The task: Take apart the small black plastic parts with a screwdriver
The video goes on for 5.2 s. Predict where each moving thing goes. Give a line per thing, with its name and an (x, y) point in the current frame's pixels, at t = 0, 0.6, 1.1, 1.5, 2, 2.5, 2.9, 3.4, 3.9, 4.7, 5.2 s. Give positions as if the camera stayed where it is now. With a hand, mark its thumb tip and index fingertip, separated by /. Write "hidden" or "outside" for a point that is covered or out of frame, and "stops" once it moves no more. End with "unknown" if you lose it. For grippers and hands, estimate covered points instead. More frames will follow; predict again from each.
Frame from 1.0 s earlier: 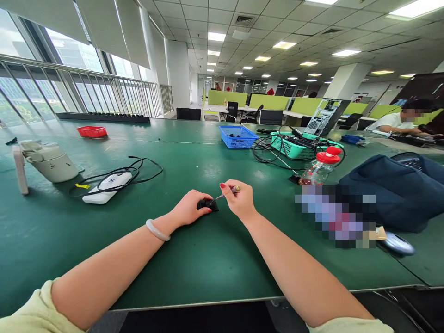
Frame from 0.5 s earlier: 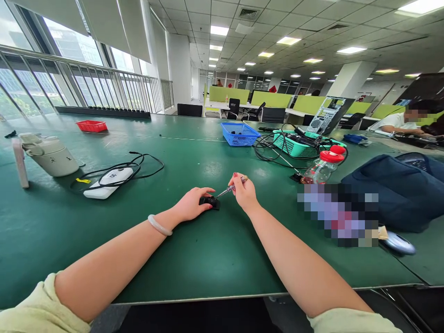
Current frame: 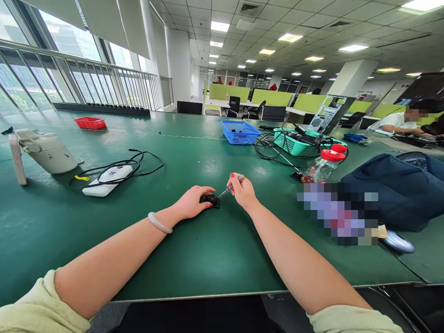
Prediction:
small black plastic insert: hidden hidden hidden hidden hidden hidden hidden hidden (211, 209) (220, 218) (220, 218)
right hand: (232, 171)/(229, 187) (238, 167)/(233, 184) (237, 167)/(233, 184) (239, 168)/(237, 182) (237, 170)/(237, 181) (233, 173)/(231, 182) (234, 177)/(231, 182) (234, 177)/(232, 181) (230, 177)/(230, 183) (218, 183)/(223, 189) (227, 176)/(233, 184)

